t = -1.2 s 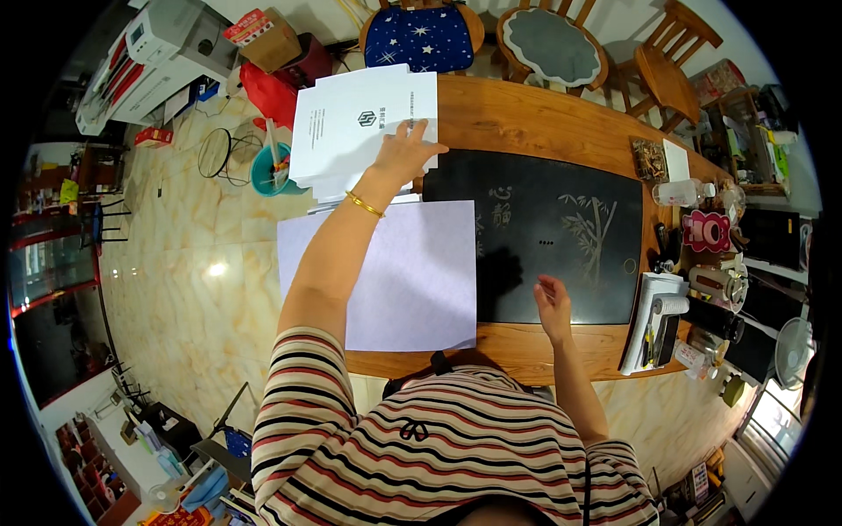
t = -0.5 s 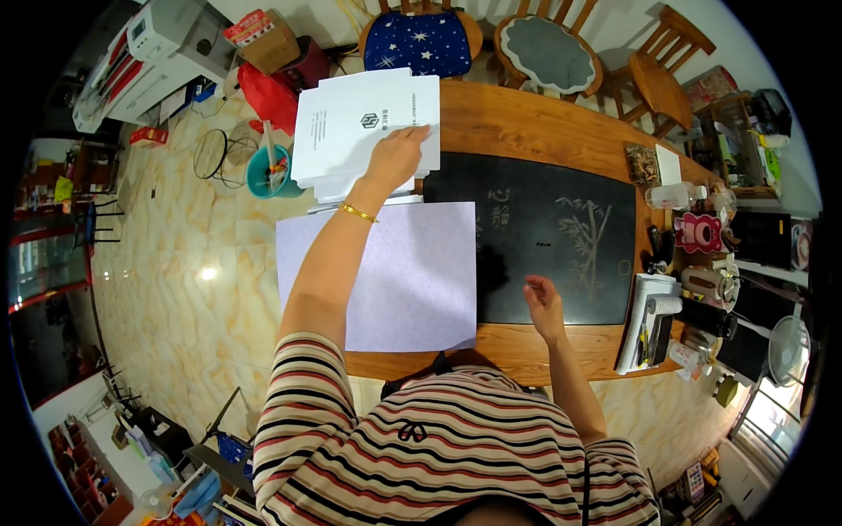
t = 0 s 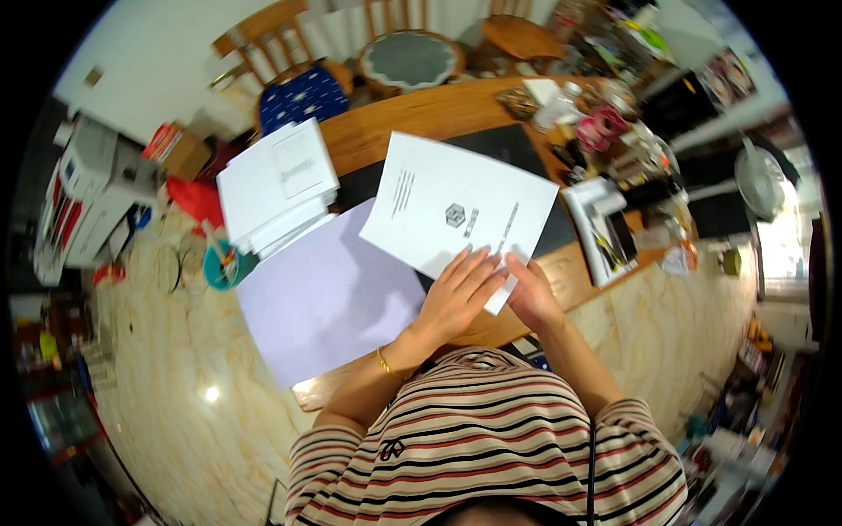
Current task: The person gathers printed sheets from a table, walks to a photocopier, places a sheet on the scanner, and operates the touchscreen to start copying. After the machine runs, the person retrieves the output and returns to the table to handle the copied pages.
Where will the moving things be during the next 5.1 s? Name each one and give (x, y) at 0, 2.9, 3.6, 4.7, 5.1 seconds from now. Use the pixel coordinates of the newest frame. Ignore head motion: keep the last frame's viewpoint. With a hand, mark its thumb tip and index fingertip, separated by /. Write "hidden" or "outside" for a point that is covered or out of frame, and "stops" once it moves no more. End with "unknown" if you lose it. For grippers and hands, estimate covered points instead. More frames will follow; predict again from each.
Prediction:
white printed sheet with logo: (457, 216) (760, 373) (782, 341) (791, 275) (791, 267)
left hand: (482, 291)/(501, 271) (808, 312)/(808, 311) (785, 251)/(783, 248) (745, 240)/(743, 240) (741, 247)/(739, 248)
right hand: (512, 255)/(495, 246) (759, 376)/(756, 377) (777, 349)/(775, 350) (788, 287)/(788, 287) (788, 279)/(788, 280)

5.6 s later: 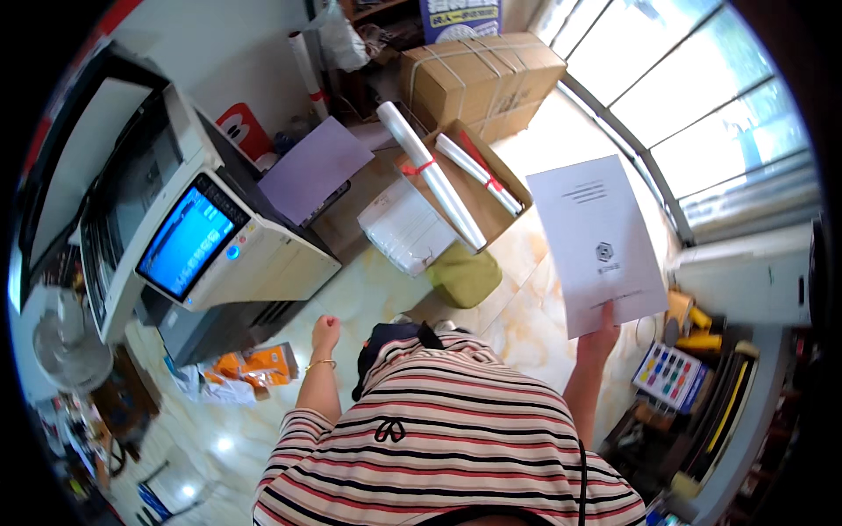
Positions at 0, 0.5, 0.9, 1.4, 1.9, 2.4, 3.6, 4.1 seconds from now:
white printed sheet with logo: (597, 245) (417, 99) (137, 173) (130, 200) (121, 198) (118, 224) (128, 221) (89, 250)
black photocopier lid: (63, 164) (63, 164) (63, 164) (63, 164) (63, 164) (63, 164) (63, 164) (84, 137)
left hand: (334, 317)/(332, 320) (330, 426)/(332, 429) (333, 460)/(334, 460) (258, 424)/(259, 422) (175, 376)/(175, 374) (105, 304)/(98, 300) (108, 292)/(104, 291) (115, 302)/(110, 303)
right hand: (609, 302)/(609, 291) (488, 174)/(482, 158) (189, 179)/(159, 176) (147, 213)/(142, 211) (114, 192)/(128, 189) (119, 241)/(122, 232) (92, 226)/(86, 216) unknown

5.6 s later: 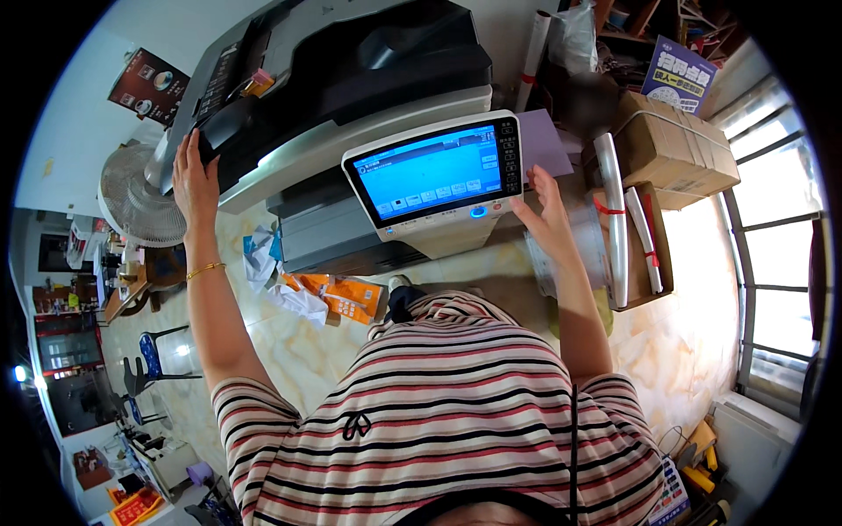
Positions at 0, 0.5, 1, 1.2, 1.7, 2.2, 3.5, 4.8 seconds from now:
left hand: (213, 153)/(196, 127) (242, 136)/(221, 113) (256, 87)/(247, 96) (261, 91)/(252, 104) (261, 84)/(246, 107) (249, 89)/(239, 109) (266, 87)/(258, 101) (234, 83)/(228, 110)
right hand: (513, 201)/(536, 168) (467, 150)/(528, 117) (470, 167)/(535, 129) unknown

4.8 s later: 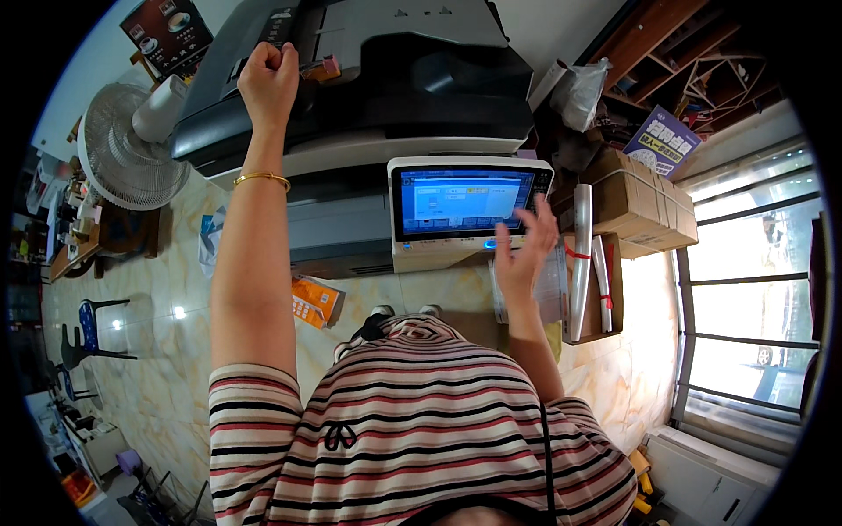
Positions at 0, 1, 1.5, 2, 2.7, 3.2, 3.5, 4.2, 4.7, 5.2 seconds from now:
right hand: (498, 227)/(520, 212) (498, 208)/(564, 187) (508, 212)/(543, 199) (504, 221)/(534, 201) (504, 225)/(536, 200) (501, 223)/(537, 200) (497, 210)/(550, 192) (477, 204)/(558, 186) (487, 207)/(554, 185) (511, 227)/(536, 198)

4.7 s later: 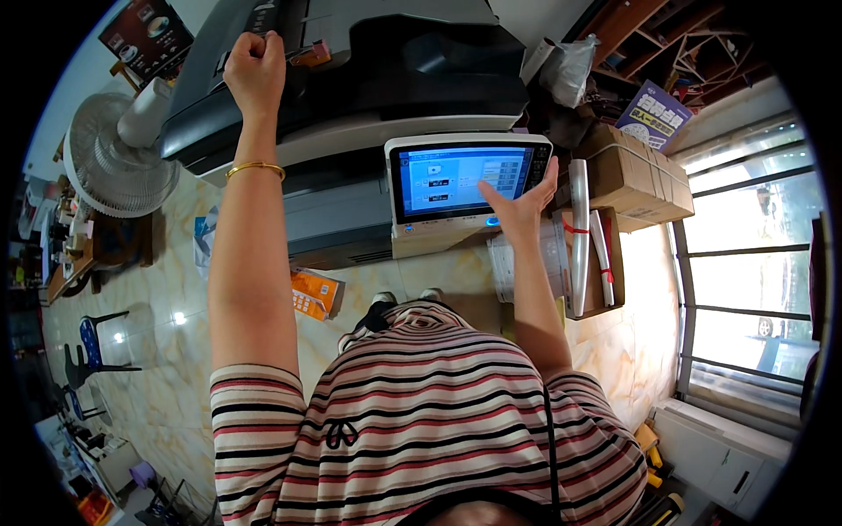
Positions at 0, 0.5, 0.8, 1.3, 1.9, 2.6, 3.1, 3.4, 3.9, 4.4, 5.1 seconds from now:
right hand: (487, 184)/(553, 160) (512, 203)/(535, 173) (513, 210)/(536, 174) (512, 211)/(534, 174) (510, 210)/(530, 177) (515, 204)/(531, 177) (513, 206)/(528, 180) (516, 208)/(528, 180) (517, 204)/(528, 181) (520, 202)/(540, 183) (473, 206)/(483, 213)

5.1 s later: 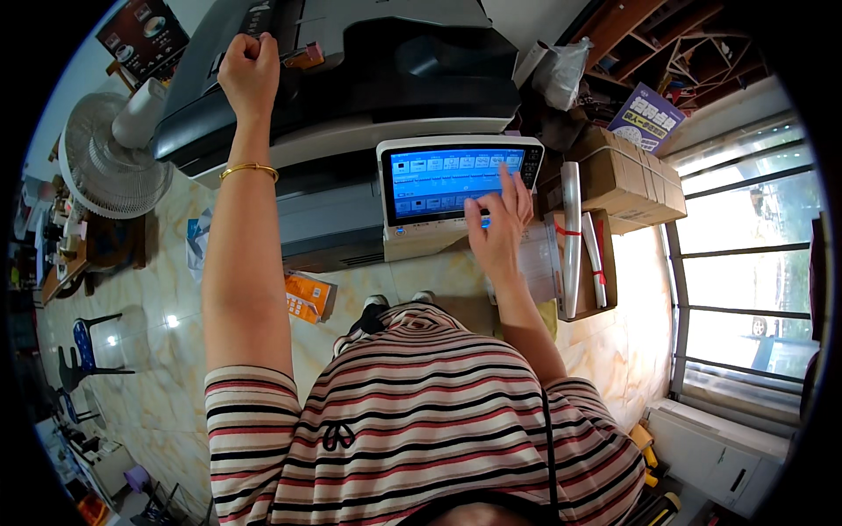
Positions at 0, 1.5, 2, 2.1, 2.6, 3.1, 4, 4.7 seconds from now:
right hand: (464, 208)/(474, 216) (430, 222)/(442, 224) (421, 219)/(433, 224) (420, 220)/(432, 226) (434, 217)/(447, 222) (444, 219)/(455, 222) (430, 232)/(440, 233) (410, 247)/(420, 246)

